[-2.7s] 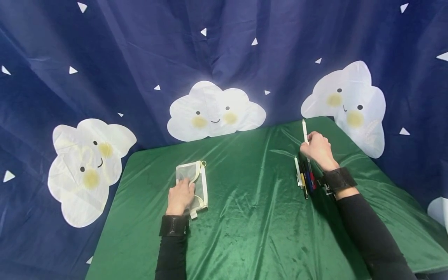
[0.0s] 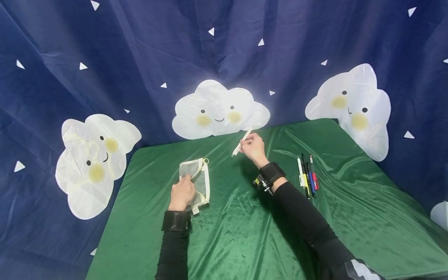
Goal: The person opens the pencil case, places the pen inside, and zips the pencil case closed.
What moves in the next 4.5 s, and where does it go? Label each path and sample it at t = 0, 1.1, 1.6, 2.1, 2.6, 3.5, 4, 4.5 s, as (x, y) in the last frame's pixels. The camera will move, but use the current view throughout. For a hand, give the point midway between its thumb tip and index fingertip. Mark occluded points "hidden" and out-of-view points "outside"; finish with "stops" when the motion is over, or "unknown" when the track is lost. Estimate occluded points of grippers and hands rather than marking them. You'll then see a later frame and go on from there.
white pen: (242, 143) (215, 160) (207, 170) (200, 178) (196, 187) hidden hidden hidden
right hand: (243, 140) (214, 161) (207, 168) (201, 175) (198, 182) (196, 185) (198, 189) (198, 191)

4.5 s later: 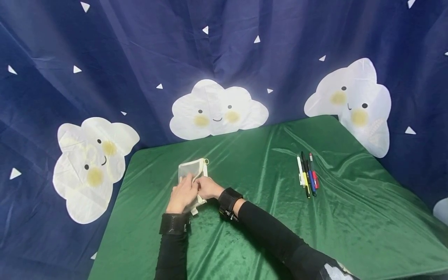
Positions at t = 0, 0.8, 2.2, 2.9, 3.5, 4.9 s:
white pen: (300, 170) (300, 170) (300, 170) (300, 171) (301, 171) (306, 144)
right hand: (196, 192) (200, 179) (267, 164) (296, 162) (301, 170) (306, 139)

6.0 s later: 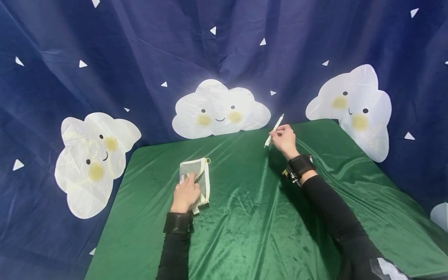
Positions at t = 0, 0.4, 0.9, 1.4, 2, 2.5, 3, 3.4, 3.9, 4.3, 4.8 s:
white pen: (274, 131) (258, 140) (241, 147) (224, 158) (209, 171) (201, 181) (197, 188) hidden hidden hidden hidden
right hand: (275, 131) (259, 140) (241, 147) (223, 158) (209, 172) (200, 181) (198, 187) (200, 188) (200, 192) (199, 194) (196, 193)

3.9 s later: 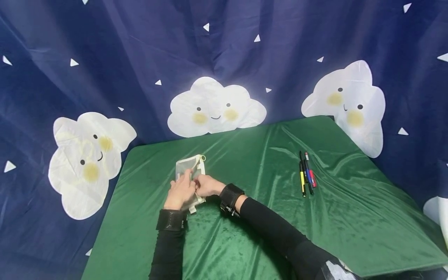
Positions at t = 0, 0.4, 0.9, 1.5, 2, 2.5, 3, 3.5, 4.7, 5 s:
right hand: (196, 190) (195, 192) (192, 192) (195, 189) (200, 172) (223, 157) (263, 156) (291, 164) (300, 164) (298, 153)

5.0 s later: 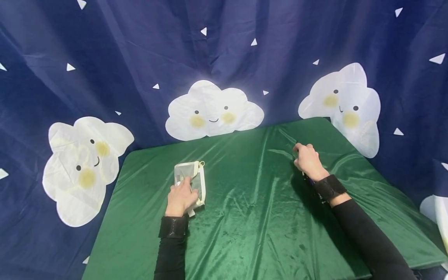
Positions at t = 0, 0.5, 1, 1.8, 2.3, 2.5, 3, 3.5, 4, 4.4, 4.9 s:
yellow and black pen: hidden (287, 145) (268, 138) (238, 147) (222, 158) (216, 162) (201, 175) (197, 181) hidden hidden hidden
right hand: (297, 154) (286, 136) (269, 130) (240, 137) (224, 147) (218, 152) (203, 165) (197, 179) (193, 187) stops

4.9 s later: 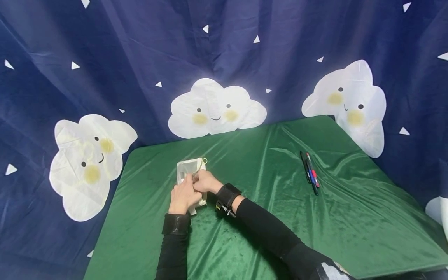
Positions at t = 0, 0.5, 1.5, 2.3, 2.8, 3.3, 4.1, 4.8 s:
slim black pen: (311, 177) (311, 177) (311, 177) hidden hidden hidden hidden (305, 157)
right hand: (197, 186) (202, 162) (256, 151) (296, 155) (306, 158) (303, 158) (304, 158) (303, 148)

